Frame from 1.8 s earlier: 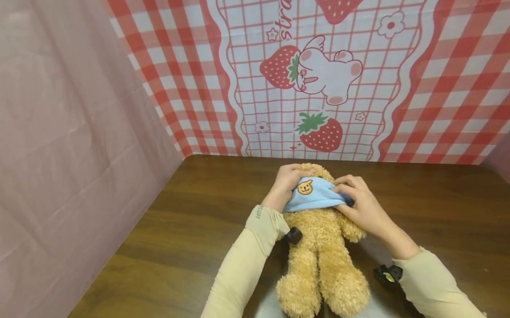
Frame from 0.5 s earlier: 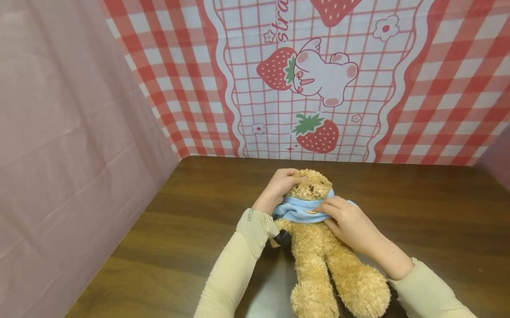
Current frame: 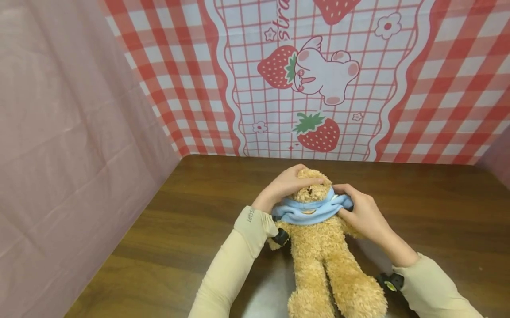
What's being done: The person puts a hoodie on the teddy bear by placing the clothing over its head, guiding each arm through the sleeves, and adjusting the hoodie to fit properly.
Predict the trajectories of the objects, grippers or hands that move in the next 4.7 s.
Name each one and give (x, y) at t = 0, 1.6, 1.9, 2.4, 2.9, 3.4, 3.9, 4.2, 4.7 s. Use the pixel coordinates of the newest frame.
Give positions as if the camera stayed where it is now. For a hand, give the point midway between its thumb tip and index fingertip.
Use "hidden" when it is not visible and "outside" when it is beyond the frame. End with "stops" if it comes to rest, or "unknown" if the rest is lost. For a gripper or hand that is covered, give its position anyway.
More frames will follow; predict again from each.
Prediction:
tan teddy bear: (319, 238) (321, 243) (320, 239) (325, 229) (336, 225) (327, 223) (328, 220) (336, 211) (330, 215)
light blue toy hoodie: (312, 210) (315, 220) (316, 213) (327, 197) (330, 195) (327, 196) (325, 192) (329, 190) (324, 195)
left hand: (321, 177) (325, 172) (313, 171) (308, 187) (307, 187) (305, 195) (307, 196) (308, 209) (305, 204)

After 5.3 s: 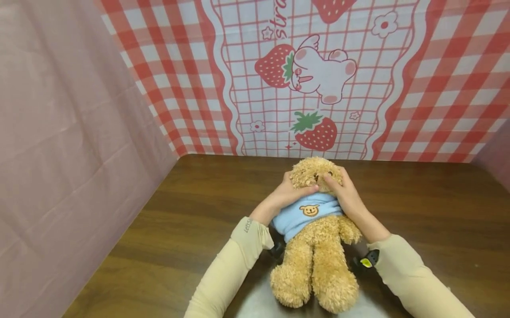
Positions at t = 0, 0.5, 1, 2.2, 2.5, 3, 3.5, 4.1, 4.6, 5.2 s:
tan teddy bear: (314, 230) (312, 223) (309, 223) (314, 217) (319, 217) (316, 219) (318, 221) (317, 219) (319, 222) (323, 225)
left hand: (308, 178) (301, 172) (300, 172) (293, 171) (275, 198) (284, 204) (288, 209) (286, 208) (287, 203) (283, 205)
right hand: (330, 170) (337, 200) (335, 204) (330, 187) (335, 188) (315, 193) (302, 202) (296, 205) (296, 201) (302, 207)

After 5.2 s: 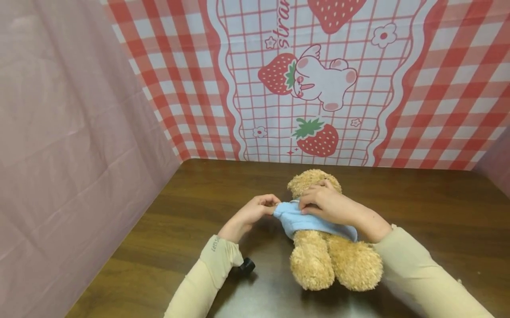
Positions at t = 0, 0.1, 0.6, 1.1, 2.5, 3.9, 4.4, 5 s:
tan teddy bear: (324, 230) (322, 229) (321, 226) (320, 226) (318, 228) (310, 230) (304, 229) (304, 228)
light blue toy hoodie: (308, 221) (307, 220) (298, 209) (299, 208) (294, 216) (294, 218) (305, 217) (302, 216)
left hand: (284, 209) (284, 209) (290, 205) (293, 202) (279, 200) (283, 206) (282, 209) (281, 214)
right hand: (303, 211) (303, 210) (299, 202) (299, 197) (294, 207) (286, 202) (339, 225) (328, 210)

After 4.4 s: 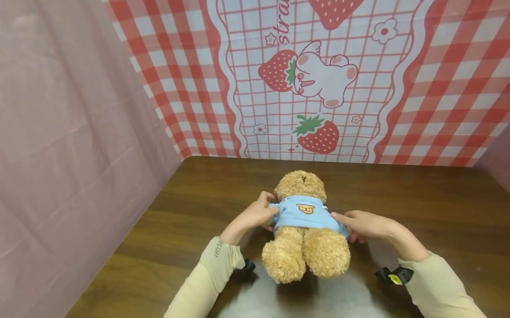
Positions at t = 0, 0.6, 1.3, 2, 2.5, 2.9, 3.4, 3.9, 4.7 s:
tan teddy bear: (304, 225) (304, 225) (299, 227) (295, 226) (295, 227) (285, 222) (293, 226) (292, 228) (312, 224)
left hand: (282, 206) (281, 211) (319, 213) (313, 214) (312, 214) (298, 205) (309, 214) (316, 214) (290, 218)
right hand: (339, 221) (328, 207) (333, 203) (324, 202) (333, 203) (341, 200) (334, 200) (337, 199) (339, 204)

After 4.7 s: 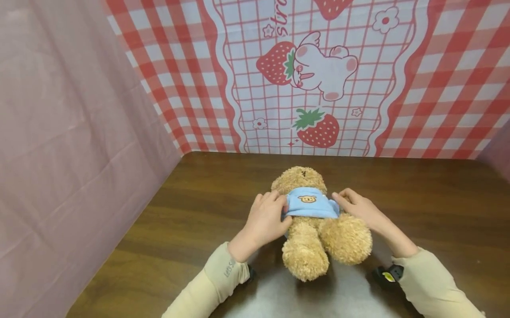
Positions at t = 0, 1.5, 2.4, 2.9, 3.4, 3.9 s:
tan teddy bear: (312, 219) (311, 222) (310, 214) (311, 208) (309, 196) (304, 190)
light blue toy hoodie: (308, 203) (304, 203) (306, 199) (304, 195) (300, 182) (302, 194)
left hand: (289, 213) (290, 218) (284, 215) (288, 215) (287, 209) (287, 201)
right hand: (338, 199) (318, 213) (326, 220) unknown

